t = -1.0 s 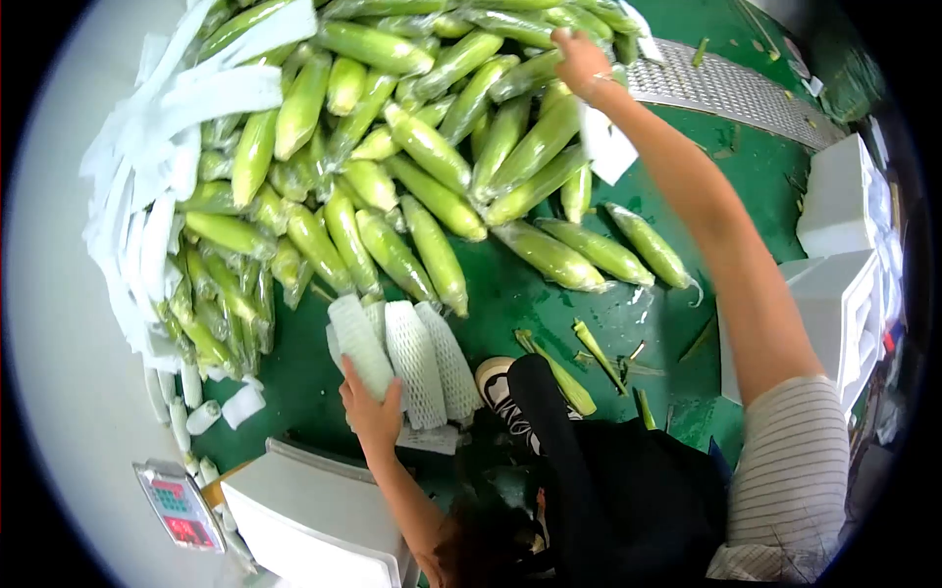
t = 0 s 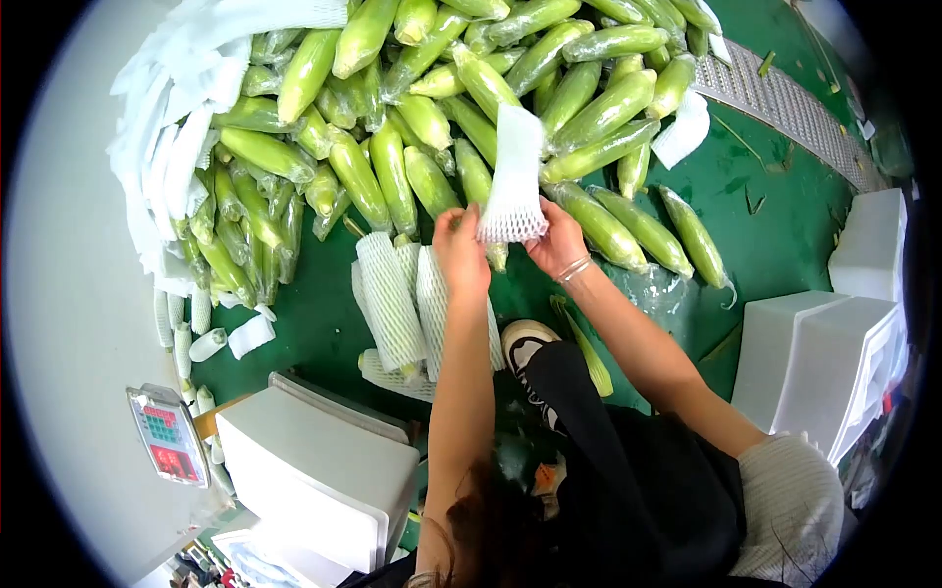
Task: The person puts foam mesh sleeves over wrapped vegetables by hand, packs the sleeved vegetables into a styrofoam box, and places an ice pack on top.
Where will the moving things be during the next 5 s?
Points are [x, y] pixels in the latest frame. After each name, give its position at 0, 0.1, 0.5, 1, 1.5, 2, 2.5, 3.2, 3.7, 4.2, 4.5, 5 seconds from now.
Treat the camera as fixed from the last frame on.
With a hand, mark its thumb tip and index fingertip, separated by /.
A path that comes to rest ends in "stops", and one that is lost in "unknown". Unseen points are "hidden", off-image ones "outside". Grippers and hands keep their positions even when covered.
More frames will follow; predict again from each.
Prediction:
white foam mesh sleeve: [514, 176] [507, 207] [489, 304] [531, 235] [511, 219] [466, 327] [231, 524] hidden hidden hidden hidden hidden
plastic-wrapped corn cob: [477, 188] [477, 188] [519, 234] [534, 225] [504, 220] [458, 329] [223, 539] hidden hidden hidden hidden [296, 467]
corn cob in foam mesh sleeve: [390, 303] [390, 303] [390, 303] [390, 303] [390, 303] [409, 328] [250, 543] [308, 495] [308, 495] hidden hidden hidden
corn cob in foam mesh sleeve: [361, 291] [361, 291] [361, 291] [361, 291] [361, 291] [361, 291] [361, 291] [361, 291] [384, 319] [269, 553] [287, 511] [288, 518]
corn cob in foam mesh sleeve: [409, 272] [409, 272] [409, 272] [409, 272] [409, 272] [409, 272] [409, 272] [409, 272] [420, 318] [359, 400] [326, 446] [282, 509]
corn cob in foam mesh sleeve: [463, 311] [463, 311] [463, 311] [463, 311] [463, 311] [463, 311] [463, 311] [466, 312] [438, 288] [246, 495] [302, 493] [288, 484]
left hand: [468, 208]/[467, 213] [475, 207]/[464, 213] [492, 254]/[515, 248] [518, 227]/[525, 226] [520, 262]/[515, 258] [427, 347]/[421, 327] [253, 550]/[250, 528] [344, 332]/[304, 328] [386, 313]/[382, 299] [251, 559]/[250, 531] [272, 506]/[265, 502] outside
right hand: [540, 197]/[523, 194] [531, 199]/[514, 205] [523, 251]/[526, 250] [544, 188]/[548, 202] [506, 239]/[512, 194] [463, 336]/[452, 316] [256, 557]/[240, 508] [468, 347]/[491, 308] [441, 313]/[438, 288] [263, 543]/[255, 495] [264, 496]/[222, 480] [459, 383]/[437, 345]

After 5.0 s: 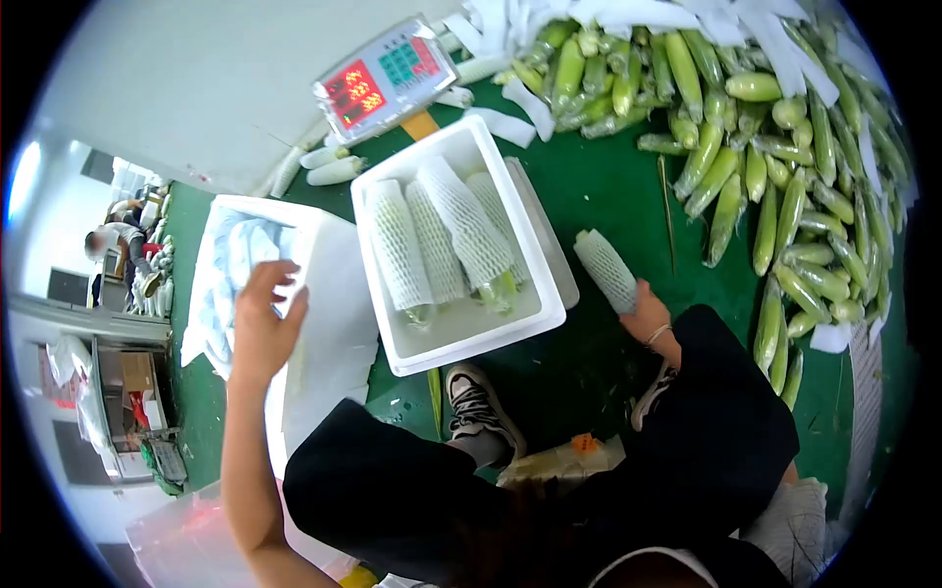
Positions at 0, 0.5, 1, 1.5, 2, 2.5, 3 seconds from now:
corn cob in foam mesh sleeve: [606, 272] [730, 237] [662, 245] [687, 246] [676, 247] [676, 242] [583, 228]
left hand: [300, 296]/[294, 271] [475, 323]/[471, 268] [500, 298]/[500, 250] [475, 254]/[481, 231] [478, 264]/[488, 244] [425, 228]/[397, 202] [407, 244]/[392, 221]
right hand: [628, 317]/[644, 281] [729, 319]/[734, 278] [677, 282]/[680, 282] [690, 284]/[707, 273] [675, 282]/[685, 271] [673, 269]/[689, 256] [632, 297]/[610, 195]

